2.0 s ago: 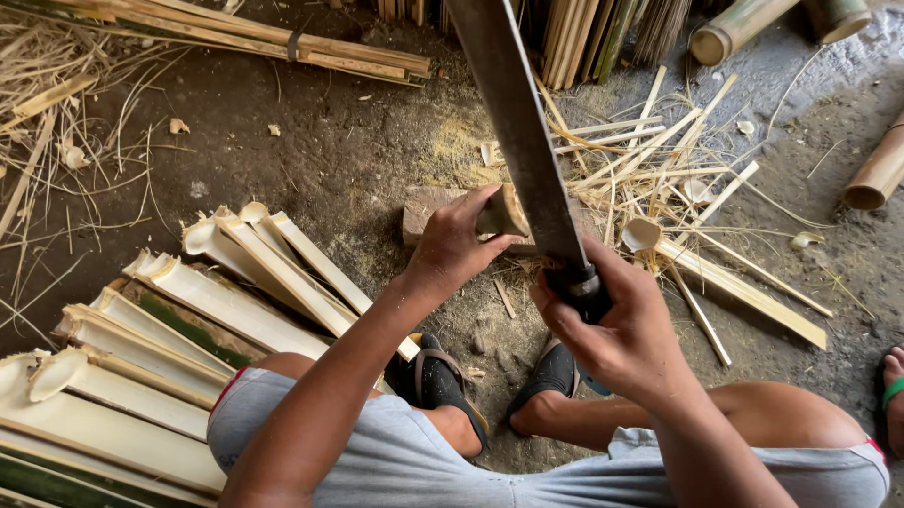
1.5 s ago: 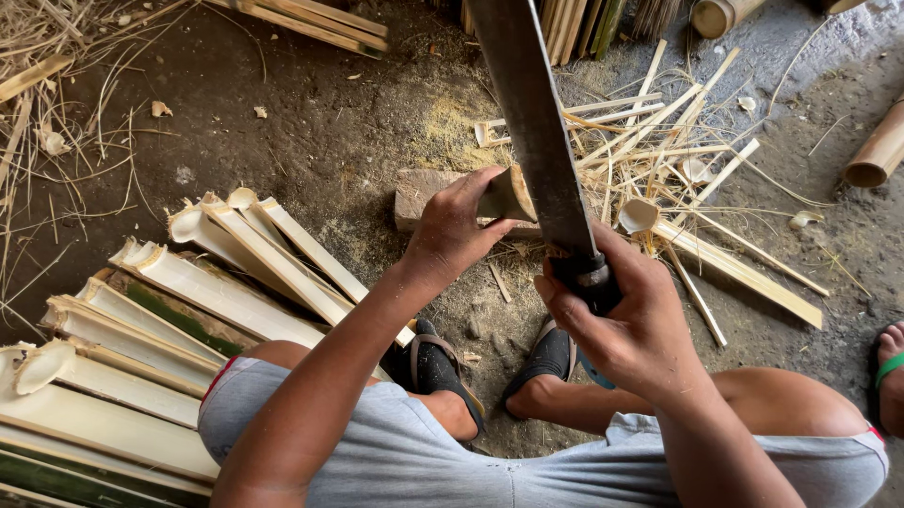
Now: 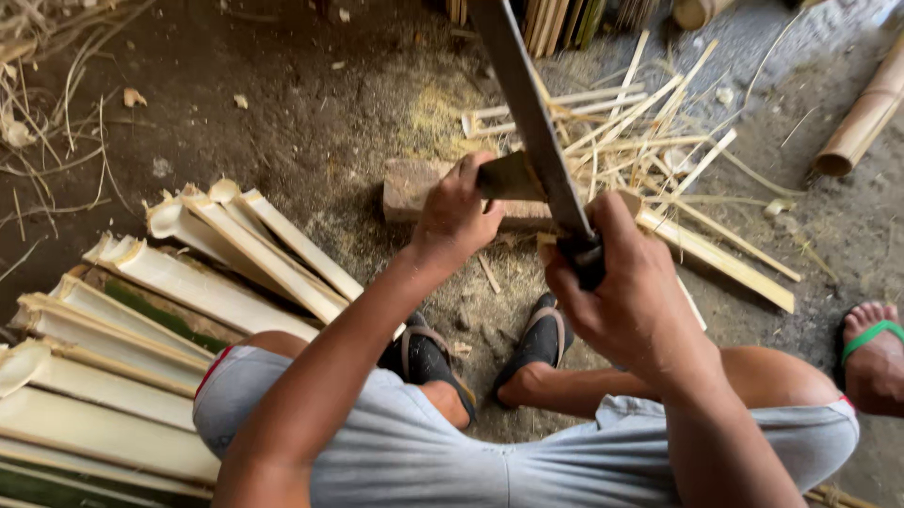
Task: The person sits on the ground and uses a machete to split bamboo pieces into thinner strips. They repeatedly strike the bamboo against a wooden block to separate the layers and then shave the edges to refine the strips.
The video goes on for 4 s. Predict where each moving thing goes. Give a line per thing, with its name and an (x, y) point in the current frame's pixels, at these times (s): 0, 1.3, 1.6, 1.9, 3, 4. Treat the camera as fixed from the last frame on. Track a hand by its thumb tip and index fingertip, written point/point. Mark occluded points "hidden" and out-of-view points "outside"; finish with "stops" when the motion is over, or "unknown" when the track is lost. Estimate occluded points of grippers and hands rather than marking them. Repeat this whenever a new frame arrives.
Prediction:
machete: (537, 141) (527, 109) (485, 201) (482, 139) (460, 200) (458, 198)
green-backed bamboo slat: (508, 178) (513, 65) (507, 149) (523, 65) (477, 23) (392, 75)
pale inner bamboo strip: hidden hidden (565, 105) (563, 92) (552, 26) (495, 77)
left hand: (498, 193)/(497, 173) outside/(391, 2) (459, 76)/(430, 107) (456, 12)/(435, 47) (505, 35)/(496, 12) (400, 25)/(403, 57)
right hand: (569, 277)/(603, 258) (522, 186)/(552, 156) (501, 229)/(512, 211) (524, 209)/(529, 186) (466, 235)/(479, 226) (465, 231)/(471, 229)

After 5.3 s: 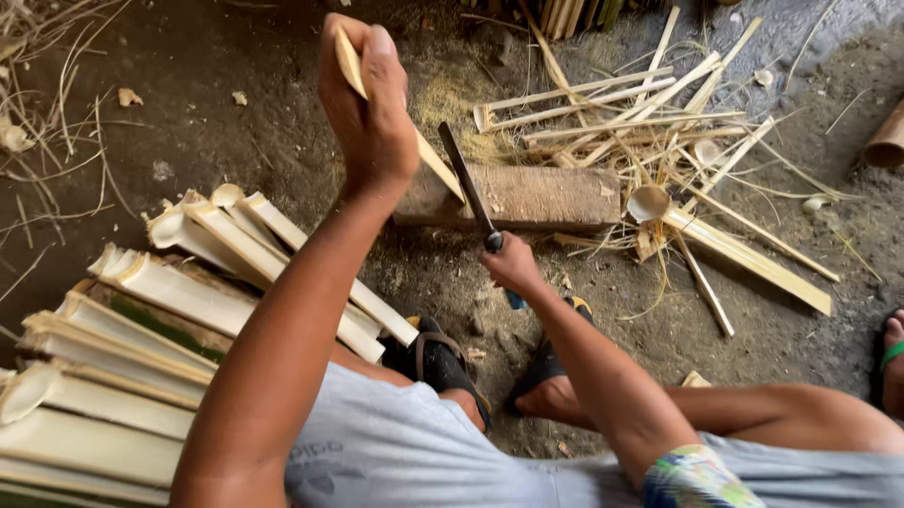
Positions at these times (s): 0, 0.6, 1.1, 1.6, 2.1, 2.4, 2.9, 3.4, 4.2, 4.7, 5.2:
machete: (473, 200) (445, 228) (447, 216) (493, 227) (474, 232) (481, 247) (515, 225) (465, 226) (489, 217) (496, 222) (451, 176)
green-backed bamboo slat: (417, 141) (422, 241) (410, 218) (384, 207) (429, 244) (411, 237) (390, 235) (404, 180) (444, 173) (419, 156) (437, 163)
left hand: (376, 38)/(388, 64) (387, 218)/(381, 242) (359, 183)/(357, 213) (314, 170)/(318, 199) (404, 241)/(389, 267) (359, 230)/(355, 250) (321, 224)/(326, 236) (425, 164)/(401, 173) (425, 159)/(377, 137) (396, 115)/(361, 118) (429, 113)/(384, 130)
right hand: (482, 254)/(493, 256) (492, 336)/(503, 320) (484, 304)/(491, 290) (506, 290)/(512, 280) (517, 320)/(526, 308) (522, 299)/(525, 287) (551, 284)/(547, 267) (513, 333)/(527, 321) (513, 295)/(518, 289) (518, 299)/(526, 294) (479, 291)/(491, 283)

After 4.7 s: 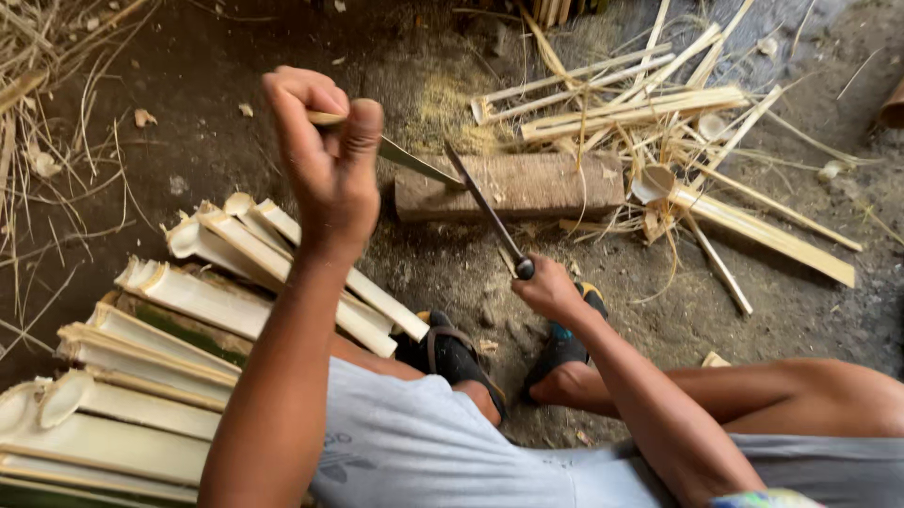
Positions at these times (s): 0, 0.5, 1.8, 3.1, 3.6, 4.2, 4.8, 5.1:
machete: (492, 214) (436, 171) (512, 230) (455, 189) (473, 211) (485, 212) (474, 185) (478, 186)
green-backed bamboo slat: (391, 151) (411, 156) (385, 142) (405, 172) (385, 156) (393, 147) (388, 130) (380, 137)
left hand: (362, 111)/(333, 118) (396, 107)/(358, 128) (414, 164)/(421, 147) (346, 111)/(366, 155) (293, 79)/(329, 128) (378, 94)/(357, 96) (362, 78)/(326, 75) (325, 79)/(282, 75)
right hand: (519, 290)/(526, 284) (472, 282)/(484, 274) (510, 296)/(519, 288) (501, 281)/(510, 274) (504, 269)/(508, 266) (512, 281)/(517, 274) (513, 273)/(522, 265) (496, 261)/(501, 253)

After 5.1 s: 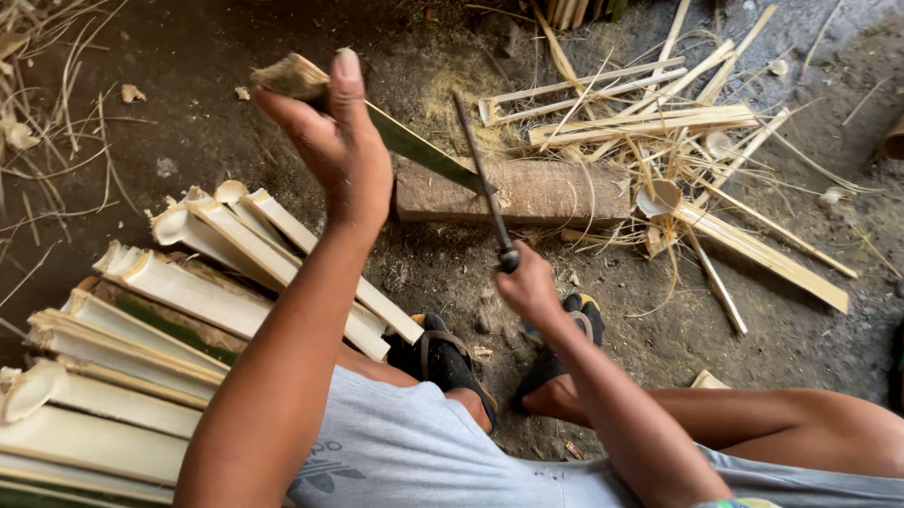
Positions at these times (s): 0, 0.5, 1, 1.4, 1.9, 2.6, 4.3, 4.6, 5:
machete: (484, 186) (503, 197) (501, 188) (520, 205) (520, 205) (520, 205) (496, 210) (546, 241) (620, 270)
green-backed bamboo slat: (393, 134) (387, 139) (382, 117) (425, 108) outside outside hidden hidden hidden
green-backed bamboo slat: (360, 289) (360, 289) (360, 289) (360, 289) (360, 289) (360, 289) hidden (466, 419) (539, 344)
left hand: (342, 73)/(296, 67) (318, 73)/(285, 73) (416, 113)/(381, 108) (457, 104)/(447, 116) outside/(903, 340) (709, 372)/(705, 369) unknown
right hand: (500, 263)/(505, 254) (520, 262)/(521, 255) (521, 258)/(532, 247) (508, 218)/(536, 159) (880, 411)/outside (701, 458)/(717, 450) (528, 277)/(542, 248) (582, 280)/(589, 263) (623, 346)/(632, 334)

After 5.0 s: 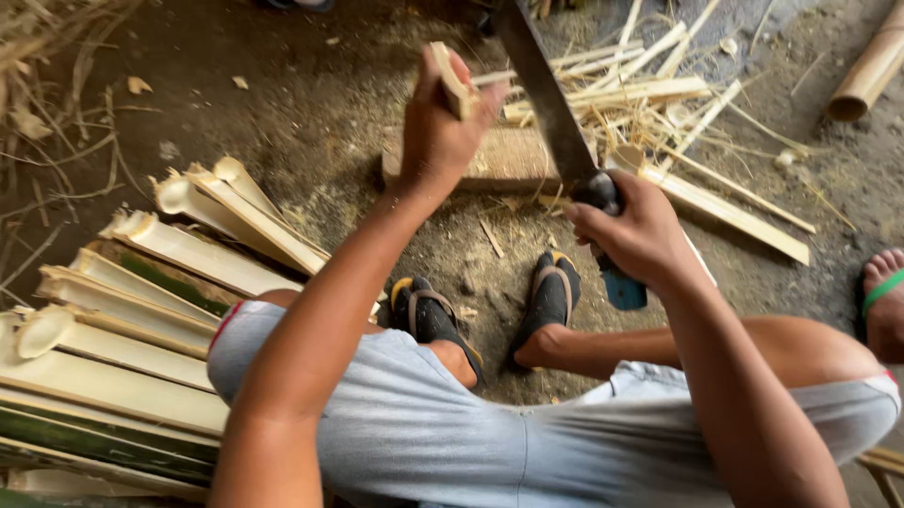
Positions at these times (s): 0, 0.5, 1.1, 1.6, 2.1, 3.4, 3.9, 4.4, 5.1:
machete: (558, 127) (564, 86) (546, 105) (545, 115) (548, 106) (532, 92) (515, 41) (477, 66) (491, 130)
green-backed bamboo slat: (455, 87) (507, 174) (510, 173) (512, 173) (521, 172) (514, 157) (508, 107) (469, 70) (492, 97)
pale inner bamboo strip: hidden hidden hidden hidden hidden hidden hidden outside (534, 32)
left hand: (500, 79)/(464, 71) (516, 170)/(501, 156) (515, 170)/(499, 161) (515, 171)/(499, 158) (523, 161)/(504, 155) (499, 164)/(485, 136) (465, 145)/(452, 134) outside (464, 10)/(442, 38)
right hand: (571, 215)/(582, 211) (556, 230)/(556, 209) (545, 239)/(553, 232) (546, 243)/(558, 237) (547, 237)/(563, 200) (555, 206)/(588, 191) (539, 152)/(566, 138) (493, 113)/(509, 102) (501, 158)/(513, 152)

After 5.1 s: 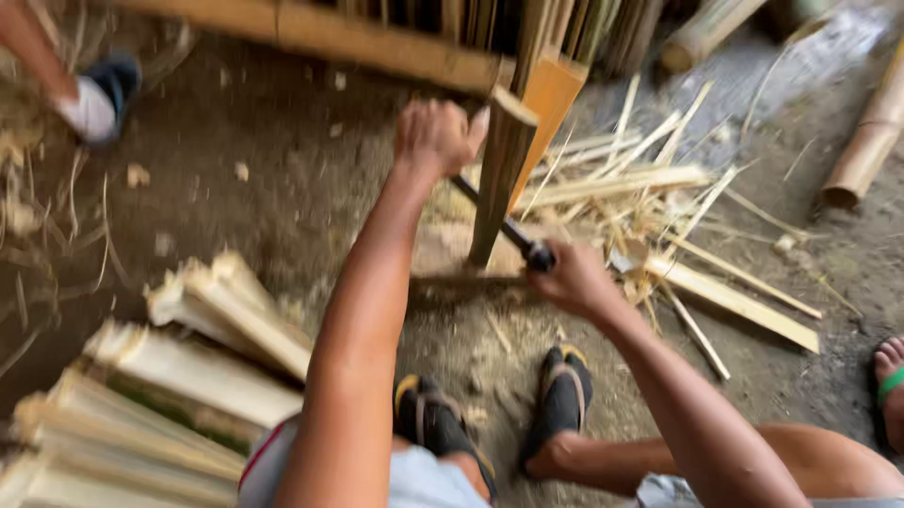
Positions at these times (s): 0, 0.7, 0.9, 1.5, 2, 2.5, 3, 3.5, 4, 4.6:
machete: (506, 226) (463, 222) (460, 237) (451, 228) (442, 229) (453, 174) (467, 168) (466, 191) (490, 252) (409, 275)
green-backed bamboo slat: (499, 176) (466, 117) (459, 148) (402, 71) (377, 155) (383, 133) (381, 119) (391, 149) (405, 204) (410, 273)
pale inner bamboo strip: (544, 113) (521, 84) (535, 95) (522, 105) (540, 121) (505, 119) (502, 106) (553, 137) stops
left hand: (472, 92)/(446, 117) (435, 132)/(421, 157) (440, 152)/(416, 180) (411, 11)/(433, 52) (347, 92)/(371, 124) (369, 88)/(390, 108) (365, 66)/(393, 90) (349, 62)/(377, 88) (343, 128)/(365, 152) (363, 256)/(361, 290)
right hand: (513, 250)/(525, 241) (497, 261)/(501, 263) (480, 264)/(490, 260) (449, 272)/(457, 273) (463, 297)/(465, 289) (460, 266)/(472, 262) (461, 266)/(468, 261) (466, 265)/(472, 266) (523, 314)/(523, 309) (475, 405)/(481, 380)

